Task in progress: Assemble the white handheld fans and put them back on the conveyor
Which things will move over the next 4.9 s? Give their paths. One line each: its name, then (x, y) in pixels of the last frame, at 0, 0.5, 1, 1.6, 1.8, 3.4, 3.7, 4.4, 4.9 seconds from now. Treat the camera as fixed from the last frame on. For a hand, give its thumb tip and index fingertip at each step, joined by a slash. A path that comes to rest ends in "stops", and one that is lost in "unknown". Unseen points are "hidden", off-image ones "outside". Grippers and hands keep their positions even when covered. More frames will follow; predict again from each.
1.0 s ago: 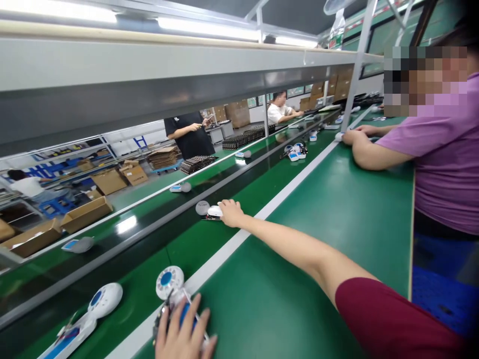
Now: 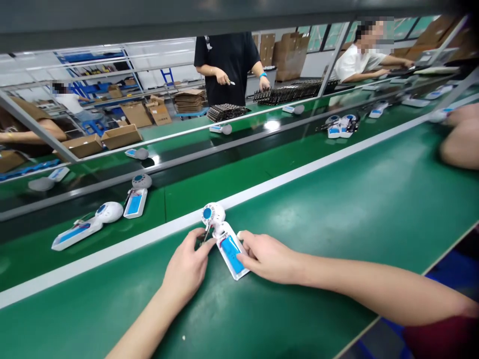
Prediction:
white handheld fan with blue battery: (226, 242) (229, 245) (217, 251) (223, 252) (224, 252) (73, 234) stops
white handheld fan with blue battery: (347, 127) (347, 127) (347, 127) (347, 127) (347, 127) (298, 141) (292, 143) (274, 147) (216, 227)
right hand: (241, 255)/(243, 251) (233, 251)/(226, 246) (214, 248)/(214, 253) (214, 243)/(218, 252) (216, 244)/(223, 252) (295, 147)/(298, 148) unknown

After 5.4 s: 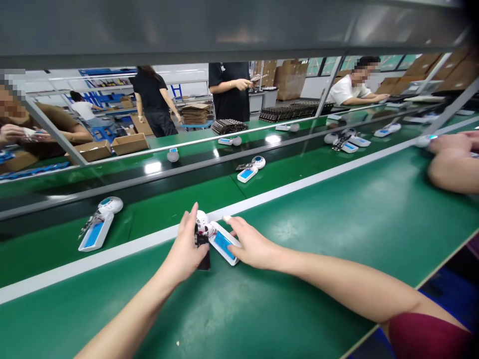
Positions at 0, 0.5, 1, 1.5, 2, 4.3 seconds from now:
white handheld fan with blue battery: (219, 238) (221, 257) (222, 258) (220, 258) (220, 261) (171, 201)
white handheld fan with blue battery: (251, 170) (251, 170) (251, 170) (251, 170) (251, 170) (262, 164)
left hand: (204, 239)/(197, 204) (195, 261)/(213, 245) (210, 259)/(211, 252) (201, 252)/(203, 229) (208, 256)/(214, 234) (199, 221)/(196, 205)
right hand: (232, 248)/(221, 224) (235, 269)/(225, 251) (217, 256)/(215, 259) (215, 247)/(217, 258) (216, 247)/(214, 256) (262, 176)/(266, 172)

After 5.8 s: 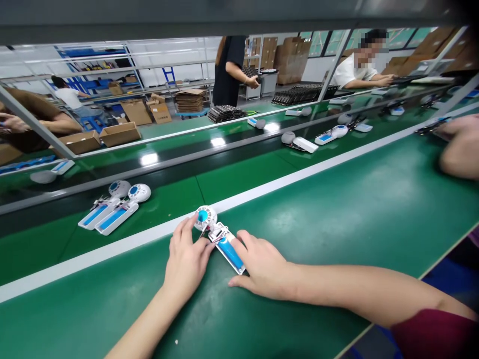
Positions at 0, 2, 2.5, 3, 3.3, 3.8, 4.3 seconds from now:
white handheld fan with blue battery: (223, 242) (215, 260) (175, 224) (142, 195) stops
white handheld fan with blue battery: (299, 143) (299, 143) (299, 143) (243, 157) (222, 212) (233, 245) (233, 255)
left hand: (212, 244)/(208, 245) (203, 256)/(211, 238) unknown
right hand: (232, 288)/(230, 244) (211, 247)/(220, 254) (224, 189)/(224, 183) (242, 168)/(243, 174) (231, 217)/(225, 225) (247, 246)/(254, 255) (228, 255)/(225, 247)

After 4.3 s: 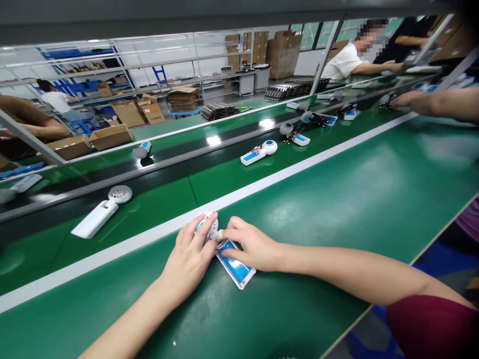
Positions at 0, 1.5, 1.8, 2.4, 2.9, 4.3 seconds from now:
white handheld fan with blue battery: (227, 253) (221, 256) (222, 254) (153, 232) (91, 212) (91, 212)
white handheld fan with blue battery: (296, 136) (296, 136) (296, 136) (296, 136) (247, 148) (214, 248)
left hand: (214, 246)/(213, 244) (208, 260)/(211, 236) (208, 266)/(211, 236) unknown
right hand: (224, 253)/(221, 246) (214, 240)/(221, 252) (216, 239)/(222, 251) (219, 199)/(223, 191) (248, 161)/(252, 157) (219, 252)/(216, 253)

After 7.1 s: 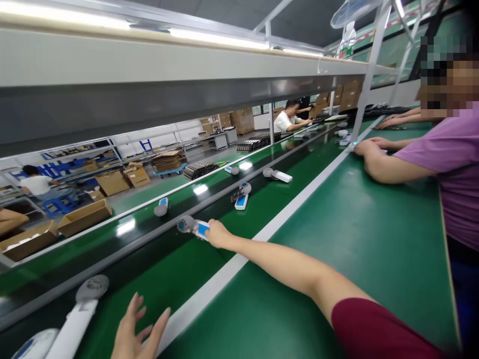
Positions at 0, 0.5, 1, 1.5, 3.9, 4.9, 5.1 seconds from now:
white handheld fan with blue battery: (195, 227) (225, 353) outside outside outside stops
white handheld fan with blue battery: (278, 175) (278, 175) (278, 175) (278, 175) (219, 228) outside outside
left hand: (169, 303)/(141, 290) outside/(204, 331) outside outside (159, 347)/(143, 315) outside outside
right hand: (206, 233)/(208, 231) outside/(238, 354) outside outside (222, 224)/(220, 232) outside outside

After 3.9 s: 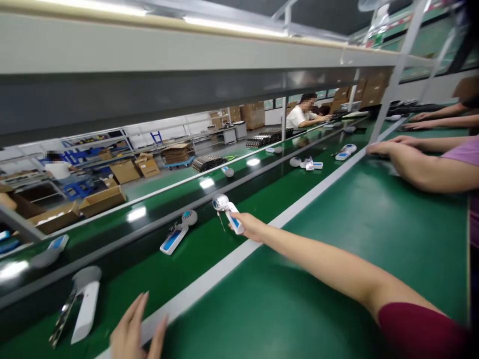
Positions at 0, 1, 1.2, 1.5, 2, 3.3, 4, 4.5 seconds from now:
white handheld fan with blue battery: (230, 214) outside outside outside outside outside outside outside
left hand: (171, 316)/(157, 288) outside/(226, 358) outside/(229, 349) (213, 352)/(224, 335) outside outside/(210, 321) outside/(213, 329) outside/(214, 331)
right hand: (230, 214)/(228, 222) outside outside (246, 346)/(244, 336) (239, 357)/(237, 357) (215, 346)/(224, 356) (219, 346)/(225, 358) (220, 351)/outside

